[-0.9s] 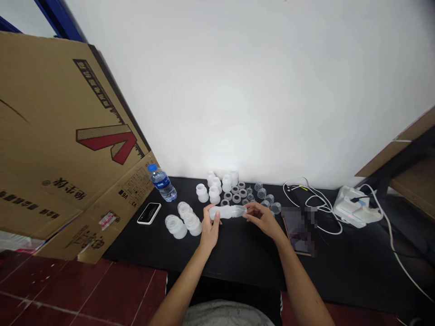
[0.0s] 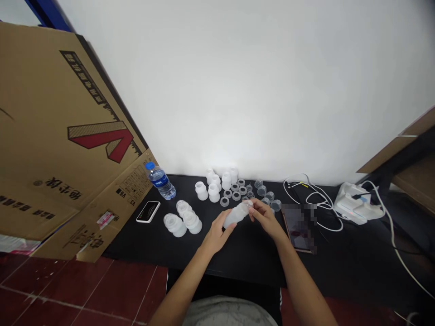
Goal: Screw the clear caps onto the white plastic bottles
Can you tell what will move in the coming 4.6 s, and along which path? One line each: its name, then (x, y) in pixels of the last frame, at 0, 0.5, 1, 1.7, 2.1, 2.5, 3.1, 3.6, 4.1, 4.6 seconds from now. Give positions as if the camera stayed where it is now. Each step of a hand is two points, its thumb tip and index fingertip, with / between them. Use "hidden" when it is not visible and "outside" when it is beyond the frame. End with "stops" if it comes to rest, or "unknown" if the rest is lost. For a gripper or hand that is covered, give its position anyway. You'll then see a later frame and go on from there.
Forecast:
white plastic bottle: (235, 216) (237, 216) (234, 216) (234, 215) (234, 215) (233, 216) (230, 213) (205, 209) (202, 212) (217, 211)
clear dome cap: (247, 207) (249, 208) (246, 207) (246, 207) (245, 208) (237, 206) (232, 207) (204, 203) (200, 206) (216, 206)
left hand: (234, 223)/(234, 210) (236, 224)/(236, 211) (234, 223)/(235, 211) (234, 222)/(234, 210) (235, 222)/(235, 209) (235, 223)/(234, 215) (236, 232)/(229, 239) (246, 255)/(241, 254) (245, 256)/(242, 255) (243, 252)/(238, 255)
right hand: (250, 208)/(246, 208) (244, 211)/(248, 212) (242, 212)/(241, 205) (238, 217)/(237, 206) (239, 214)/(240, 211) (234, 224)/(235, 217) (233, 222)/(239, 218) (212, 219)/(218, 213) (207, 223)/(214, 218) (219, 222)/(225, 220)

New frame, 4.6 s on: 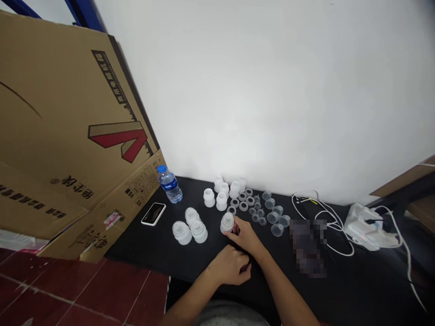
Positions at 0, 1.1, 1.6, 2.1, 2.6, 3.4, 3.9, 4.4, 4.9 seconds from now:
white plastic bottle: (227, 224) (223, 220) (216, 221) (211, 220) stops
clear dome cap: (228, 219) (223, 216) (217, 216) (210, 215) stops
clear silicone nipple: hidden hidden hidden hidden (252, 217) (247, 216) (239, 219) (235, 221) (235, 220)
left hand: (248, 267)/(243, 271) (240, 312)/(269, 320) unknown
right hand: (225, 233)/(232, 231) (221, 231)/(225, 228) (216, 229)/(219, 224) (230, 223)/(229, 215) (249, 213)/(246, 210) (249, 214)/(249, 217) (240, 223)/(240, 220) (236, 222)/(236, 223) (236, 220)/(236, 221)

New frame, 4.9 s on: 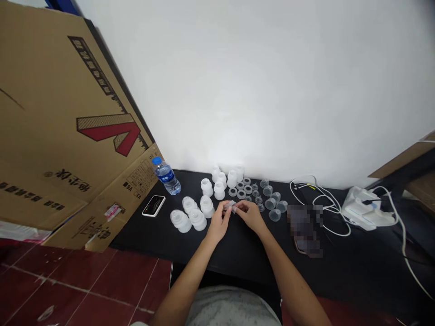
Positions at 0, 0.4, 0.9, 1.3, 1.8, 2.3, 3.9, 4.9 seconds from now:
white plastic bottle: (220, 191) (220, 191) (220, 191) (220, 191) (220, 191) (220, 191) (234, 203) (230, 201)
clear screw ring: (230, 206) (232, 207) (233, 208) (235, 209) (235, 210) (244, 204) hidden (244, 197)
clear silicone nipple: (233, 207) (234, 208) (235, 208) (236, 209) (236, 209) (244, 203) hidden (248, 198)
left hand: (230, 208)/(231, 203) (233, 211)/(236, 206) (233, 213)/(236, 205) (234, 214)/(238, 206) (232, 213)/(234, 209) (235, 214)/(238, 204) (239, 207)/(234, 196) (227, 200)/(223, 195)
right hand: (234, 208)/(234, 209) (236, 208)/(235, 208) (236, 209)/(239, 211) (238, 209)/(240, 211) (237, 213)/(231, 208) (245, 204)/(238, 200) unknown

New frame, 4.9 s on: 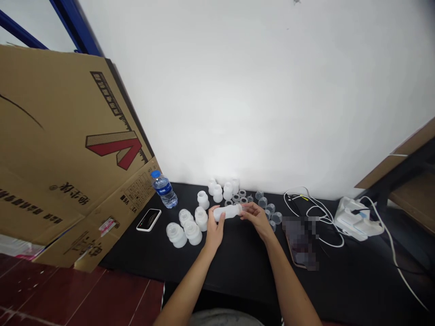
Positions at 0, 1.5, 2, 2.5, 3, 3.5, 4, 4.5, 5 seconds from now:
white plastic bottle: (226, 213) (227, 216) (227, 215) (228, 214) (226, 213) (230, 214) (233, 218) stops
left hand: (222, 212)/(219, 207) (223, 213)/(222, 210) (221, 213)/(220, 211) (222, 215)/(220, 208) (220, 214)/(218, 207) (227, 218)/(223, 209) (237, 223)/(235, 210) stops
right hand: (241, 212)/(243, 208) (243, 207)/(245, 213) (244, 208)/(245, 212) (247, 205)/(250, 218) (245, 206)/(244, 206) (244, 205)/(243, 210) (240, 212)/(243, 210) (239, 214)/(237, 202) (242, 209)/(237, 206)

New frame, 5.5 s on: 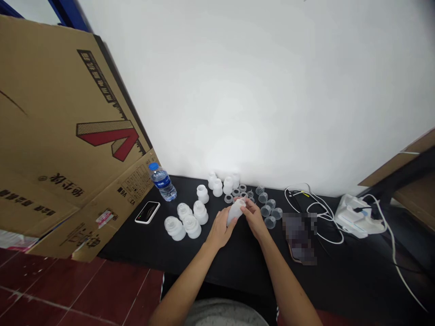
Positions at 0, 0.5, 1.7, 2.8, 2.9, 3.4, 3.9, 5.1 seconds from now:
clear dome cap: (265, 211) (265, 211) (265, 211) (267, 210) (265, 210) (261, 201) (249, 204) (240, 199)
left hand: (236, 218)/(236, 206) (236, 218)/(235, 206) (235, 216)/(235, 205) (231, 212)/(226, 205) (231, 211)/(225, 205) (229, 211)/(228, 204) (228, 212)/(228, 208) (234, 218)/(231, 205)
right hand: (240, 205)/(239, 203) (240, 204)/(239, 202) (239, 204)/(234, 202) (263, 212)/(270, 214) (261, 215)/(266, 213) (262, 197)/(262, 195) (251, 200)/(250, 200) (233, 213)/(243, 193)

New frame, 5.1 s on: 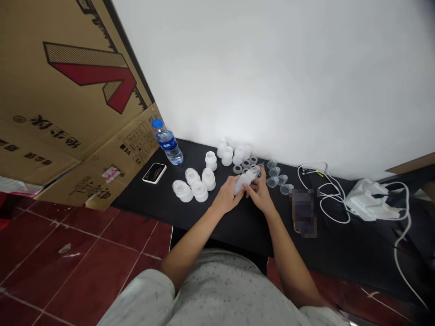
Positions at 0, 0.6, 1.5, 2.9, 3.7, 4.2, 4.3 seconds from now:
white plastic bottle: (242, 182) (246, 184) (245, 182) (244, 184) (246, 181) (227, 176) (223, 175)
clear screw ring: (250, 175) (255, 176) (249, 176) (246, 180) (249, 176) (231, 170) (226, 169)
clear dome cap: (255, 171) (262, 173) (253, 174) (249, 178) (250, 175) (229, 169) (224, 167)
left hand: (244, 189)/(242, 176) (247, 192)/(244, 179) (246, 189)/(244, 177) (244, 191)/(243, 178) (252, 206)/(249, 209) unknown
right hand: (244, 184)/(256, 166) (253, 179)/(260, 167) (246, 182)/(248, 176) (240, 184)/(247, 177) (247, 180)/(250, 172) (228, 175)/(230, 168) (224, 173)/(226, 165)

